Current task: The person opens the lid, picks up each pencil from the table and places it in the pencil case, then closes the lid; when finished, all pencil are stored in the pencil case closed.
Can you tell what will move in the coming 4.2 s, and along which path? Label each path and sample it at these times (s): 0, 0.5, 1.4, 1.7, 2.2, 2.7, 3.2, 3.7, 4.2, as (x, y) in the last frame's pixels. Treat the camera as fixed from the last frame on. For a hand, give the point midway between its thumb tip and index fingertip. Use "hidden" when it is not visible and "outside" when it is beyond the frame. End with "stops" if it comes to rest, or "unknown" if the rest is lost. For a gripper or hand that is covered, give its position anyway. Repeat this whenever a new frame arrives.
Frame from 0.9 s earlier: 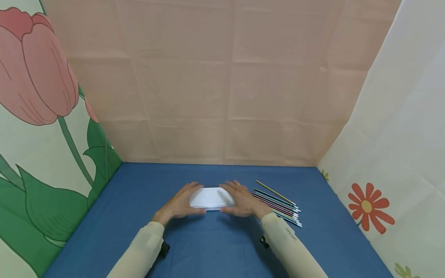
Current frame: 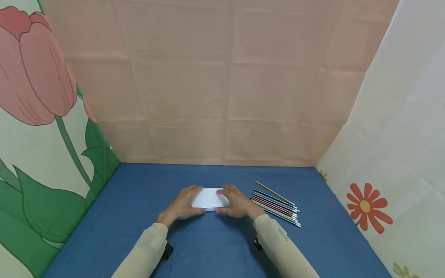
left hand: (201, 199) (201, 199) (201, 199) (201, 199) (196, 198) (192, 198) (192, 198) (190, 198) (191, 195)
right hand: (213, 202) (214, 201) (214, 201) (215, 201) (215, 200) (215, 197) (222, 194) (224, 190) (226, 182)

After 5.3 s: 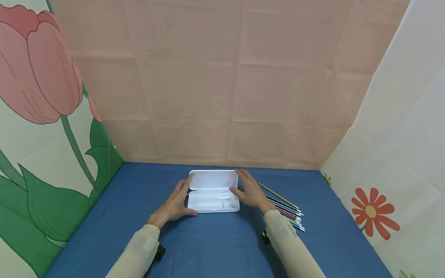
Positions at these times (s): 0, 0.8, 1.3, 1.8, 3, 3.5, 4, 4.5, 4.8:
right hand: (230, 179) (228, 193) (229, 195) (229, 195) (239, 197) (254, 204) (266, 212) (269, 216) (269, 218)

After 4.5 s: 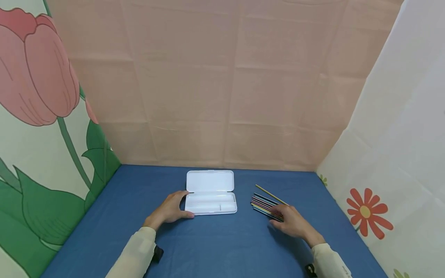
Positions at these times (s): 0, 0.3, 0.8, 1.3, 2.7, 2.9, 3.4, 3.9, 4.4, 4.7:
dark blue pencil: (270, 217) (271, 217) (271, 223) (271, 224) (249, 210) (245, 207) (232, 197) (221, 187) (213, 189) (210, 189)
right hand: (266, 217) (266, 219) (267, 225) (269, 226) (248, 211) (242, 209) (229, 198) (218, 189) (210, 190) (207, 191)

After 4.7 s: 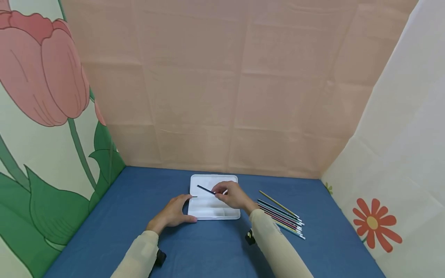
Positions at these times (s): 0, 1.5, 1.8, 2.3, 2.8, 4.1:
right hand: (210, 195) (210, 209) (211, 209) (214, 206) (223, 205) (263, 216)

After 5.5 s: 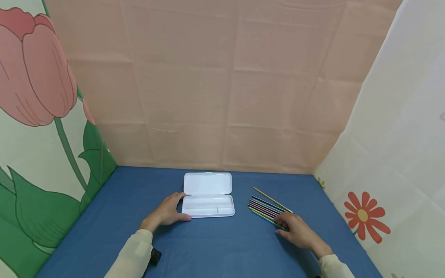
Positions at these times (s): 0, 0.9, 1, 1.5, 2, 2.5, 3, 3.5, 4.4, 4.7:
light teal pencil: (271, 221) (270, 225) (268, 224) (259, 218) (246, 211) (234, 203) (226, 197) (216, 197) (206, 201) (206, 202)
right hand: (271, 228) (271, 229) (269, 227) (260, 221) (249, 214) (237, 206) (228, 200) (219, 198) (210, 201) (209, 202)

